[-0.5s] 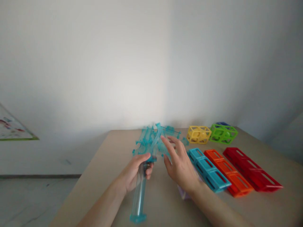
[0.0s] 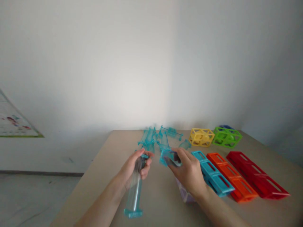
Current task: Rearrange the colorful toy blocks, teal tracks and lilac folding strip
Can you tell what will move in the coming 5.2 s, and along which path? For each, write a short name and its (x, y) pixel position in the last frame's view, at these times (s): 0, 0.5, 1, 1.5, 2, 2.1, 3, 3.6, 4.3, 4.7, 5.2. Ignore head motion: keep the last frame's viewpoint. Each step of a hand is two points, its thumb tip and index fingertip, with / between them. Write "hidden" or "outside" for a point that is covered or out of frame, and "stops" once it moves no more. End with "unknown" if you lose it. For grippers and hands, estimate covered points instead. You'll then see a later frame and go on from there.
straight teal track: (137, 186) (147, 190) (147, 186) (152, 181) (165, 173) (165, 173) (164, 172) (164, 173) (164, 168) (166, 163) (168, 161)
wavy teal track: (170, 158) (162, 175) (159, 173) (172, 180) stops
left hand: (145, 149)/(153, 156) (153, 156)/(155, 160) (148, 150)/(151, 155) (140, 147)/(148, 151) (138, 156)/(141, 149) (138, 156)/(141, 150) (140, 142)/(141, 142) (138, 140)/(136, 141) (141, 143)/(140, 142) (136, 142)/(137, 141) (131, 145)/(135, 138)
right hand: (168, 159)/(171, 156) (158, 172)/(162, 152) (159, 180)/(154, 163) (149, 186)/(155, 156) (166, 167)/(167, 152) (166, 167)/(167, 152) (164, 169)/(165, 154) (164, 169)/(165, 153) (164, 157)/(158, 152) (168, 154)/(164, 153) (167, 158)/(164, 153)

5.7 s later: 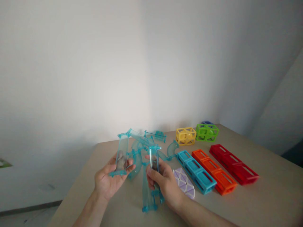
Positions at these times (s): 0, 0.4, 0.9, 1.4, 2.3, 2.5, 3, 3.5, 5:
straight teal track: (156, 172) (151, 190) (151, 195) (150, 185) (158, 180) (158, 180) (157, 181) (153, 184) hidden
straight teal track: (122, 154) (112, 152) (124, 155) (126, 158) (135, 176) (137, 174) (142, 179) (142, 180) hidden
left hand: (115, 166)/(121, 156) (112, 160)/(112, 153) (124, 161)/(125, 158) (126, 163)/(129, 156) (139, 175)/(144, 173) (141, 176)/(141, 177) (144, 178)/(147, 178) (143, 178)/(147, 175) unknown
right hand: (148, 169)/(146, 158) (145, 190)/(132, 178) (143, 195)/(131, 184) (148, 170)/(138, 174) (159, 156)/(152, 171) (157, 156)/(151, 171) (157, 158)/(150, 174) (153, 162)/(148, 181) unknown

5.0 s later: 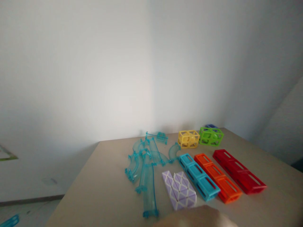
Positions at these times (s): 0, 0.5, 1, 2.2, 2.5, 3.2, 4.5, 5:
straight teal track: hidden hidden (118, 164) (144, 159) (141, 159) (143, 165) (144, 183) (144, 183)
straight teal track: hidden hidden (101, 167) (137, 161) (134, 161) (135, 166) (139, 181) (140, 178)

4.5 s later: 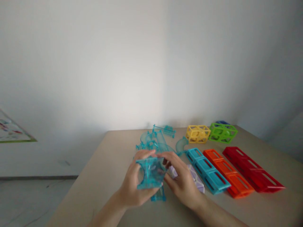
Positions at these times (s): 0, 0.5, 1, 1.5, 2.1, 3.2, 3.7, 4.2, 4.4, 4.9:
straight teal track: (154, 172) (155, 171) (146, 188) (138, 206) (134, 201) (155, 200) (157, 200) (148, 212) (150, 211) (151, 204)
straight teal track: (149, 169) (151, 167) (143, 172) (141, 214) hidden hidden hidden (153, 223) (154, 221) (157, 213)
curved teal track: (143, 157) (143, 157) (143, 157) (143, 157) (143, 157) (143, 157) (143, 157) (143, 157) (143, 157) (140, 151)
left hand: (157, 182)/(154, 156) (153, 190)/(146, 163) (114, 154)/(135, 149) (183, 162)/(179, 144) (178, 145)/(174, 133) (171, 143)/(169, 142) (172, 139)/(170, 139) (113, 126)/(109, 130) (142, 132)/(141, 134) (176, 155)/(182, 147)
right hand: (162, 170)/(158, 157) (164, 165)/(161, 155) (158, 189)/(154, 174) outside/(150, 197) (152, 213)/(145, 195) (163, 211)/(152, 196) (165, 208)/(153, 194) outside/(157, 200) outside/(157, 198) outside/(158, 196)

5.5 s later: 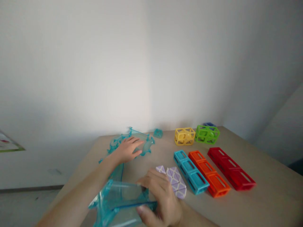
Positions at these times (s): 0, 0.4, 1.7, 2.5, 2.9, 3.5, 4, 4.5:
straight teal track: (129, 197) (160, 130) (158, 152) (158, 152) (159, 154) (161, 144) (162, 144) (162, 148)
straight teal track: (125, 213) (159, 133) (156, 155) (157, 154) (158, 156) (160, 145) (161, 146) (161, 150)
left hand: (140, 151)/(145, 143) (125, 156)/(131, 153) (125, 156)/(129, 155) (132, 173)/(137, 165) (131, 173)/(137, 165) (139, 175)/(145, 167) (164, 226)/(177, 195) (157, 201)/(166, 186)
right hand: (141, 211)/(137, 188) (167, 139)/(164, 130) (165, 150)/(156, 143) (164, 150)/(157, 146) (157, 149)/(156, 144) (166, 152)/(161, 149) (168, 149)/(164, 148) (166, 154)/(166, 156)

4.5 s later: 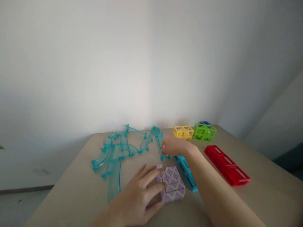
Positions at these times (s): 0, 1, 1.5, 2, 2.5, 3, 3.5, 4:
wavy teal track: (114, 180) (114, 180) (110, 186) (114, 187) (119, 180) (116, 173) (125, 170) (131, 163)
wavy teal track: (125, 144) (125, 144) (125, 144) (123, 145) (118, 144) (116, 143) (115, 140) (109, 137)
left hand: (158, 201)/(167, 185) (120, 155)/(124, 151) (120, 153)/(123, 149) (120, 154)/(124, 149) (113, 148)/(116, 144) (112, 149)/(115, 144) (110, 150)/(114, 145) (115, 158)/(119, 140)
right hand: (166, 152)/(165, 154) (100, 216)/(109, 199) (121, 188)/(115, 180) (127, 187)/(127, 182) (135, 175)/(136, 173) (133, 175)/(136, 163) (129, 173)/(133, 164) (138, 168)/(137, 165)

